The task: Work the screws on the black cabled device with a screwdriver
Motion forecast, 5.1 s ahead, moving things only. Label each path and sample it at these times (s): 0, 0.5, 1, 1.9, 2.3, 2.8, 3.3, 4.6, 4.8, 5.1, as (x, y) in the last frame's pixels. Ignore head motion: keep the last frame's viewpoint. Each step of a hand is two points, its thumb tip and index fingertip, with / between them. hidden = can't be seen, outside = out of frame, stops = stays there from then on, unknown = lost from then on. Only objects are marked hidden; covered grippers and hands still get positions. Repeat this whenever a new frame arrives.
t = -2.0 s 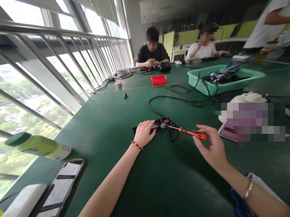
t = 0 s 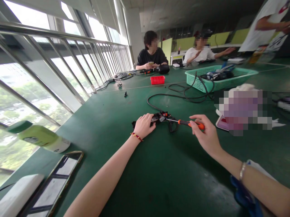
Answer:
orange and black screwdriver: (186, 123) (185, 122) (185, 122) (186, 123) (185, 125) (185, 125) (184, 123) (178, 137) stops
black cabled device: (151, 119) (151, 119) (151, 120) (151, 120) (151, 120) (151, 120) (151, 120) (94, 132) (93, 132) (119, 125)
left hand: (154, 123)/(154, 117) (154, 123)/(154, 117) (154, 123)/(154, 117) (154, 123)/(154, 117) (155, 123)/(154, 117) (155, 123)/(154, 117) (155, 123)/(154, 117) (100, 128)/(98, 125) (99, 127)/(96, 124) (123, 124)/(123, 119)
right hand: (190, 123)/(190, 120) (189, 124)/(192, 116) (189, 124)/(192, 117) (190, 124)/(191, 119) (188, 126)/(189, 121) (188, 126)/(189, 120) (189, 127)/(190, 118) (178, 146)/(171, 139) stops

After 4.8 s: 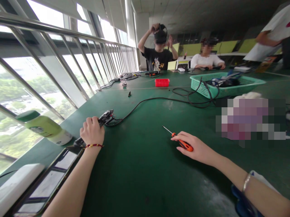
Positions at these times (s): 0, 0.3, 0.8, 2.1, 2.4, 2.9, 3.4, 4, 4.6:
orange and black screwdriver: (179, 139) (178, 139) (185, 133) (187, 133) (184, 137) (183, 138) (182, 142) stops
black cabled device: (96, 127) (121, 122) (150, 117) stops
left hand: (101, 123)/(99, 120) (126, 122)/(125, 117) (151, 119)/(151, 113) (156, 135)/(157, 136) (156, 135)/(160, 132) (157, 131)/(158, 131) (156, 117)/(157, 118) (156, 120)/(158, 119) (154, 134)/(155, 135)
right hand: (178, 149)/(172, 142) (178, 148)/(172, 141) (184, 137)/(180, 136) (186, 135)/(182, 135) (184, 140)/(180, 140) (183, 143)/(177, 143) (182, 146)/(175, 144) (182, 147)/(175, 145) (181, 148)/(174, 145)

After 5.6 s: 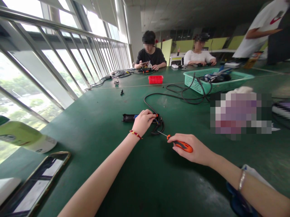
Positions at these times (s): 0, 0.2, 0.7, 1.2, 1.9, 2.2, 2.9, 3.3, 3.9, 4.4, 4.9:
orange and black screwdriver: (175, 142) (176, 138) (183, 126) (177, 114) (168, 104) (167, 107) (165, 108) stops
left hand: (154, 118)/(156, 118) (154, 121)/(156, 120) (146, 122)/(143, 114) (145, 121)/(143, 115) (145, 121)/(144, 115) (145, 120)/(144, 115) (145, 121)/(144, 115) (145, 121)/(143, 115) (145, 120)/(143, 115) (145, 121)/(143, 115) (147, 122)/(146, 116)
right hand: (174, 149)/(168, 144) (175, 141)/(170, 136) (187, 127)/(188, 126) (183, 112)/(183, 110) (169, 98)/(170, 100) (168, 104)/(168, 106) (167, 104)/(167, 106) (167, 104)/(167, 106) (165, 107)/(165, 109) (167, 105)/(167, 107) (166, 108)/(165, 101)

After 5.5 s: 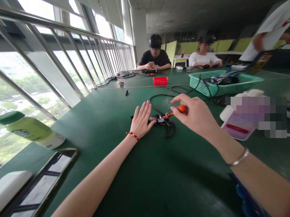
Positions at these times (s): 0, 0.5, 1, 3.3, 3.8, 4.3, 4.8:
orange and black screwdriver: (173, 113) (172, 112) (172, 113) (175, 109) stops
left hand: (156, 121)/(151, 104) (157, 121)/(147, 103) (155, 119)/(146, 103) unknown
right hand: (173, 109)/(173, 105) (174, 110)/(175, 102) (175, 114)/(175, 105) (180, 103)/(179, 104) (179, 104)/(179, 104) (179, 103)/(178, 104) (176, 104)/(178, 105)

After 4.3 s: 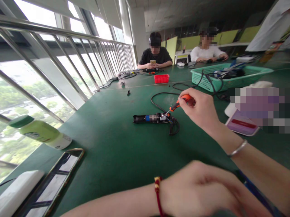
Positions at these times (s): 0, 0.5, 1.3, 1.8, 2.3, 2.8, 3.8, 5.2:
orange and black screwdriver: (177, 105) (176, 106) (175, 111) (174, 110) (174, 107) (174, 109) (173, 107) (175, 111)
left hand: (245, 206)/outside (153, 121)/(152, 114) stops
right hand: (180, 100)/(180, 101) (177, 101)/(179, 102) (173, 107)/(176, 103) (176, 107)/(176, 99) (176, 107)/(176, 97) (175, 108)/(174, 98) (175, 106)/(175, 99) (172, 107)/(172, 105)

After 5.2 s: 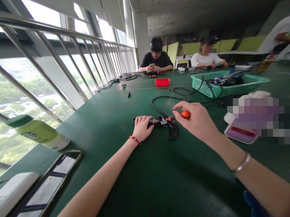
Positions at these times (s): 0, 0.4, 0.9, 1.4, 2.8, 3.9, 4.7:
orange and black screwdriver: (177, 116) (177, 115) (179, 110) (179, 112) (180, 111) (178, 108) (179, 111)
left hand: (153, 125)/(153, 119) (152, 125)/(153, 119) (151, 125)/(152, 117) (152, 125)/(153, 117) (152, 126)/(153, 118) (148, 125)/(148, 116) (151, 125)/(153, 116)
right hand: (175, 113)/(174, 110) (176, 114)/(176, 116) (178, 109)/(178, 113) (180, 110)/(180, 112) (182, 113)/(180, 111) (178, 106)/(177, 108) (184, 108)/(180, 108)

